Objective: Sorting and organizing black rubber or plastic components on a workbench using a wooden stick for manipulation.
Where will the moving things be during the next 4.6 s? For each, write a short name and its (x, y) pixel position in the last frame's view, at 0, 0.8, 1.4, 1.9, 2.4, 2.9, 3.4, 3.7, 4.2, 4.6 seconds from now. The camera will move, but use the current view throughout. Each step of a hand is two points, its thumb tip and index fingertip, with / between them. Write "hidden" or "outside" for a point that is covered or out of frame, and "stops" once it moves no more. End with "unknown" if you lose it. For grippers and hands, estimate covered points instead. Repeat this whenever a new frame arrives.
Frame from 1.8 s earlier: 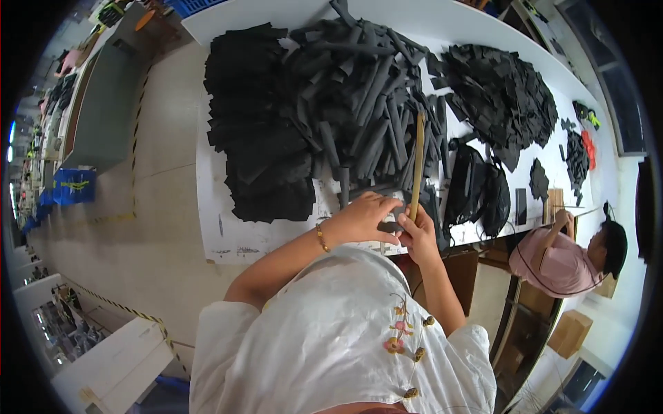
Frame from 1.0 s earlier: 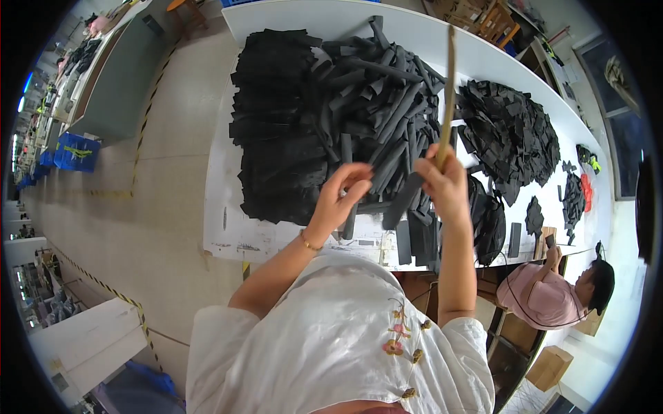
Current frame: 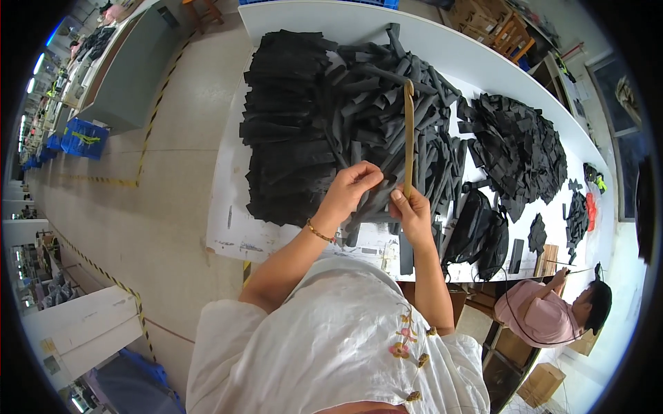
wooden stick: (409, 143) (432, 136) (402, 143) (450, 142) (368, 122) (410, 76) (421, 101) (388, 158) (378, 190) (365, 181)
black fabric sleeve: (371, 203) (383, 198) (365, 213) (406, 157) hidden hidden hidden hidden hidden hidden
left hand: (380, 177)/(381, 179) (373, 181)/(370, 183) (356, 178)/(364, 190) (364, 242)/(362, 253) (343, 213)/(347, 217) (345, 196)/(349, 201) (327, 211)/(327, 209) (310, 161)/(308, 157) (317, 150)/(314, 145) (310, 160)/(306, 153)
right hand: (395, 189)/(392, 195) (409, 178)/(406, 183) (382, 191)/(381, 188) (430, 135)/(430, 138) (405, 117)/(389, 96) (437, 82)/(427, 57) (451, 106)/(448, 96) (410, 191)/(408, 188) (401, 224)/(400, 222) (398, 206)/(399, 201)

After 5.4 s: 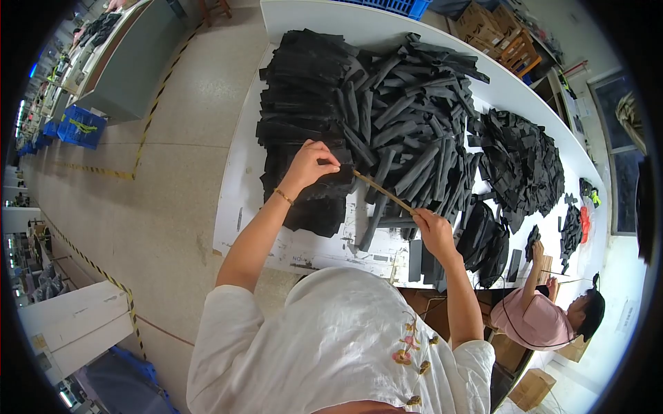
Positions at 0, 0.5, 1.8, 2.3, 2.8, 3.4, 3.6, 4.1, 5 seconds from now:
wooden stick: (383, 191) (361, 182) (377, 234) (386, 245) (438, 162) (435, 146) (419, 152) (429, 137) (386, 180)
black fabric sleeve: (334, 167) (363, 193) (361, 195) (353, 196) (386, 213) (394, 212) (388, 208) (390, 199) hidden
left hand: (336, 171)/(335, 164) (360, 182)/(348, 166) (346, 165)/(362, 172) (334, 154)/(344, 160) (355, 166)/(364, 159) (374, 196)/(375, 199) (390, 188)/(393, 185) (389, 190)/(389, 196) (334, 152)/(333, 149)
right hand: (418, 217)/(418, 211) (387, 218)/(383, 204) (391, 267)/(393, 269) (402, 277)/(412, 275) (397, 218)/(401, 214) (413, 192)/(415, 188) (401, 200)/(405, 199) (410, 180)/(409, 185) (417, 203)/(417, 199)

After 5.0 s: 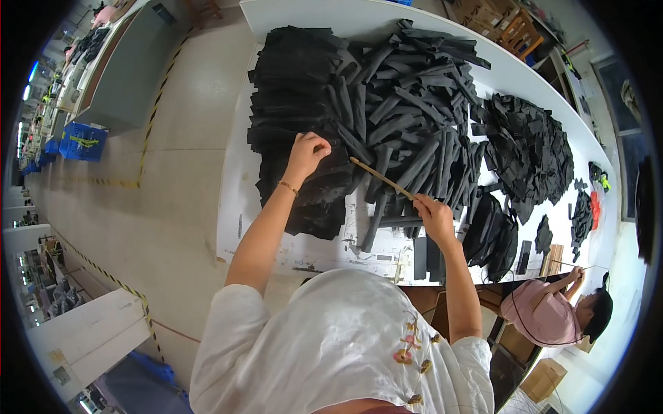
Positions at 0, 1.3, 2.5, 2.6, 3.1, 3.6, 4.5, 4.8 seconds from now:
wooden stick: (383, 179) (353, 215) (457, 108) (506, 113) (413, 131) (401, 143) (459, 134) (383, 135)
black fabric sleeve: (323, 153) (335, 186) (407, 185) (420, 174) (376, 206) (376, 209) (375, 202) (373, 207)
left hand: (328, 152)/(326, 149) (329, 165)/(336, 170) (396, 212)/(393, 225) (392, 241)/(386, 253) (386, 178)/(385, 174) (350, 150)/(356, 152) (369, 174)/(371, 202) (376, 187)/(378, 209)
right hand: (418, 202)/(418, 197) (363, 237)/(366, 237) (433, 149)/(426, 165) (469, 132)/(459, 147) (393, 185)/(399, 180) (390, 196)/(391, 197) (432, 162)/(427, 164) (392, 184)/(391, 183)

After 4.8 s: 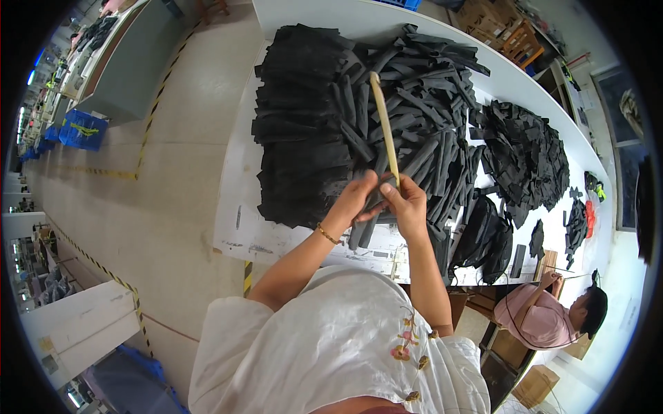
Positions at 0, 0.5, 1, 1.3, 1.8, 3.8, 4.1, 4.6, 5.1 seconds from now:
wooden stick: (386, 129) (463, 111) (391, 173) (380, 176) (348, 182) (420, 210) (378, 164) (485, 131) (482, 125)
black fabric sleeve: hidden hidden (330, 146) (331, 148) (344, 176) (326, 172) (351, 201) (385, 204) (409, 175)
left hand: (378, 179)/(379, 201) (345, 171)/(341, 170) (337, 148)/(334, 146) (337, 153)/(336, 149) (334, 165)/(333, 156) (286, 125)/(301, 132) (292, 152)/(303, 153) (385, 222)/(386, 232) (381, 236)/(379, 248)
right hand: (394, 177)/(393, 176) (464, 146)/(458, 148) (418, 202)/(417, 199) (413, 203)/(413, 199) (375, 210)/(371, 199) (397, 267)/(403, 258) (378, 230)/(380, 222) (459, 156)/(455, 167) (450, 151)/(448, 166)

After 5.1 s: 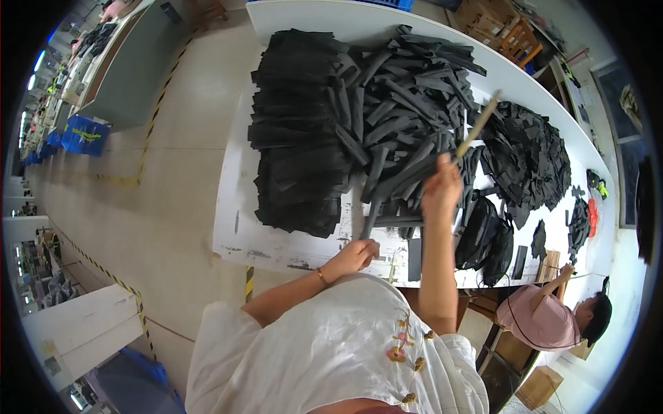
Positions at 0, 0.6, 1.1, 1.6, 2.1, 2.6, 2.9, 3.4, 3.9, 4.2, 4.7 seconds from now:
wooden stick: (478, 126) (383, 179) (382, 174) (373, 192) (338, 180) (359, 251) (377, 167) (469, 107) (417, 126) (402, 134) (462, 118)
black fabric sleeve: hidden (322, 152) (323, 151) (365, 189) (342, 190) (311, 197) (354, 197) (408, 186) (376, 201) (373, 205) (408, 183)
left hand: (377, 240)/(376, 253) (325, 152)/(323, 148) (324, 156)/(323, 152) (365, 184)/(363, 179) (329, 166)/(338, 168) (287, 146)/(294, 154) (315, 153)/(325, 159) (388, 228)/(385, 242) (377, 178)/(378, 176) (366, 166)/(369, 171) (352, 166)/(352, 171)
right hand: (445, 154)/(444, 169) (419, 203)/(418, 198) (421, 196)/(420, 190) (386, 199)/(387, 192) (356, 215)/(358, 209) (386, 285)/(387, 286) (372, 212)/(375, 206) (442, 141)/(432, 153) (390, 178)/(394, 175) (381, 187)/(381, 189) (427, 155)/(427, 158)

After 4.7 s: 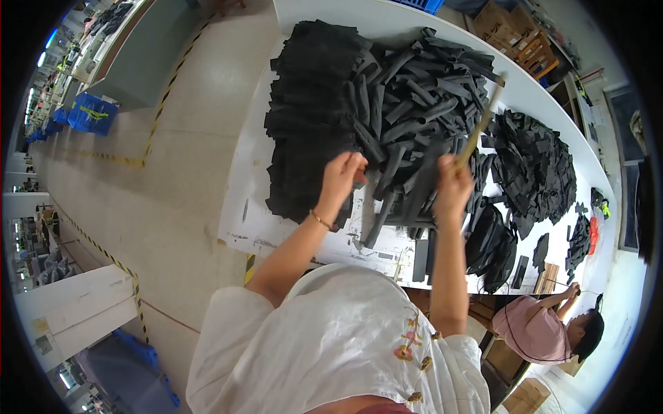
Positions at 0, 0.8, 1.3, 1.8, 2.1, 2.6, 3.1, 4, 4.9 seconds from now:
wooden stick: (480, 124) (401, 180) (354, 184) (361, 207) (366, 246) (426, 142) (402, 159) (447, 129) (507, 118)
black fabric sleeve: hidden (348, 160) (345, 175) (350, 184) (330, 191) (368, 214) (394, 214) (399, 187) (453, 140)
left hand: (369, 163)/(368, 168) (353, 164)/(351, 158) (339, 158)/(343, 149) (345, 158)/(350, 160) (314, 140)/(321, 144) (349, 159)/(356, 166) (402, 216)/(401, 214) (402, 166)/(401, 164) (393, 219)/(396, 218)
right hand: (443, 158)/(442, 161) (442, 202)/(439, 195) (377, 211)/(376, 208) (370, 226)/(371, 226) (392, 274)/(392, 276) (400, 195)/(398, 192) (413, 198)/(411, 202) (416, 167)/(416, 162) (478, 136)/(470, 139)

